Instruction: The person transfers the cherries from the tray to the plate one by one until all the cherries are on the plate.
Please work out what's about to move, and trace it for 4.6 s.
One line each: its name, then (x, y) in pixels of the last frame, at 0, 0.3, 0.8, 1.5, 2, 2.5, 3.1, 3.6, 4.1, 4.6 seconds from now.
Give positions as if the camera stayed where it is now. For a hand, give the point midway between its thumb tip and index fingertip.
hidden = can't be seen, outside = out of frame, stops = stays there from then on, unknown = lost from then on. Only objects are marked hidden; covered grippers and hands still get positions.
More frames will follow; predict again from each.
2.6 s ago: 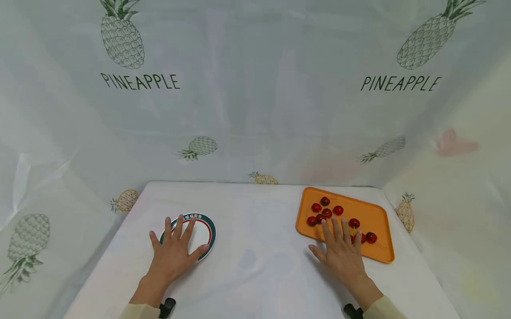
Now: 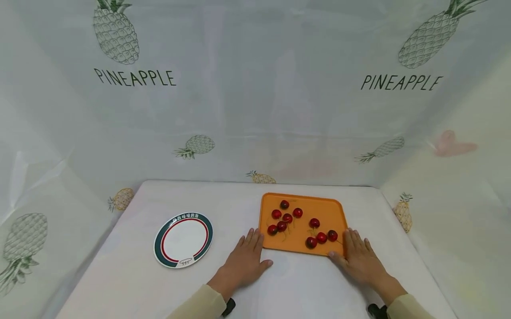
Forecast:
orange rectangular tray: (303, 224) (290, 228) (275, 235) (270, 239) stops
left hand: (269, 252) (256, 261) (239, 272) unknown
right hand: (342, 246) (330, 249) (316, 256) stops

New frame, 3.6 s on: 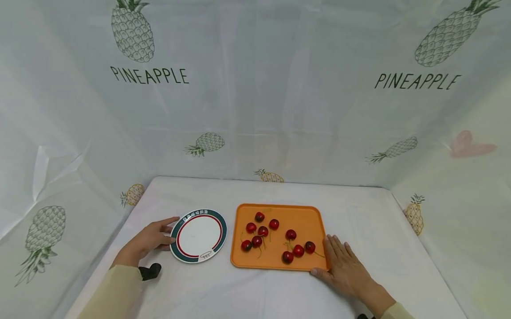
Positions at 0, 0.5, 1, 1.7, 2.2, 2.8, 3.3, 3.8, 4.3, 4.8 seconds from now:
red cherry with stem: (310, 247) (310, 247) (310, 247) (310, 247) (310, 247) (309, 248) (311, 242) (303, 230) (250, 212) (216, 213)

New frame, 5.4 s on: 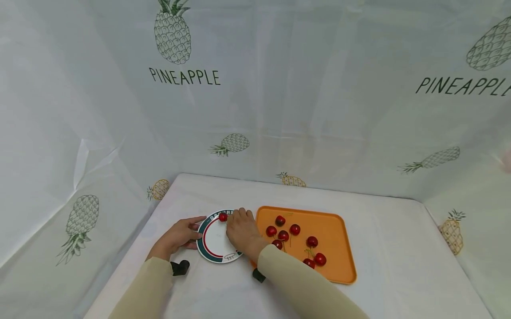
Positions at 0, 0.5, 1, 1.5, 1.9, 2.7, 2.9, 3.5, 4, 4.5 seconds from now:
right hand: (232, 228) (232, 229) (231, 227) (248, 225) (283, 227) (335, 244) (329, 243) (317, 252) (324, 252) (314, 258)

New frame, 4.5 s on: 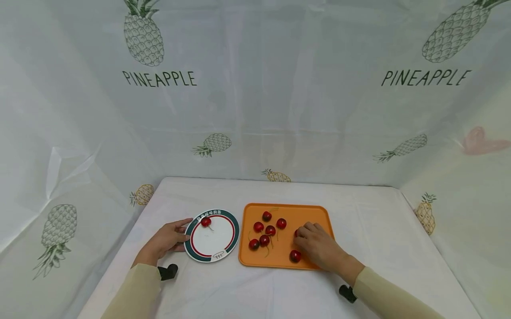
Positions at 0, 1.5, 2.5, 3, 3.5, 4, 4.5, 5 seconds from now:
red cherry with stem: (295, 256) (260, 231) (220, 216) (216, 216) stops
right hand: (299, 250) (273, 236) (229, 221) (225, 220) (225, 224) (223, 225) (223, 224) (232, 224)

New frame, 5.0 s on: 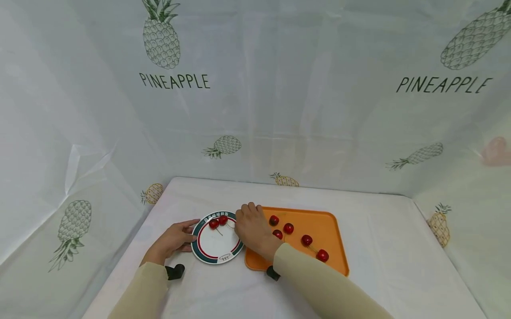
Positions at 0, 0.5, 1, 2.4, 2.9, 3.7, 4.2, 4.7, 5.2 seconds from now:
right hand: (240, 226) (264, 222) (284, 232) (297, 245) (299, 242) (304, 246) (284, 251) (288, 248) (292, 248)

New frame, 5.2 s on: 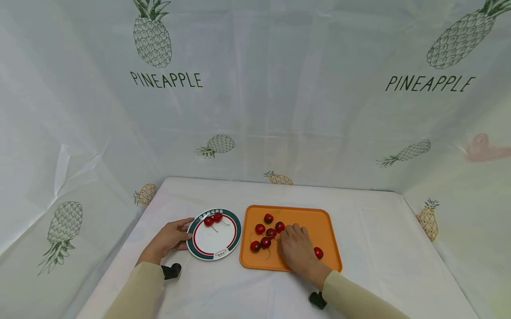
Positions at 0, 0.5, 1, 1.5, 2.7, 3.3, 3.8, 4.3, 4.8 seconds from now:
red cherry with stem: (271, 233) (265, 228) (245, 222) (219, 225) (202, 230) stops
right hand: (286, 246) (281, 235) (260, 229) (235, 232) (213, 236) (212, 236) (214, 234) (240, 231) (275, 232)

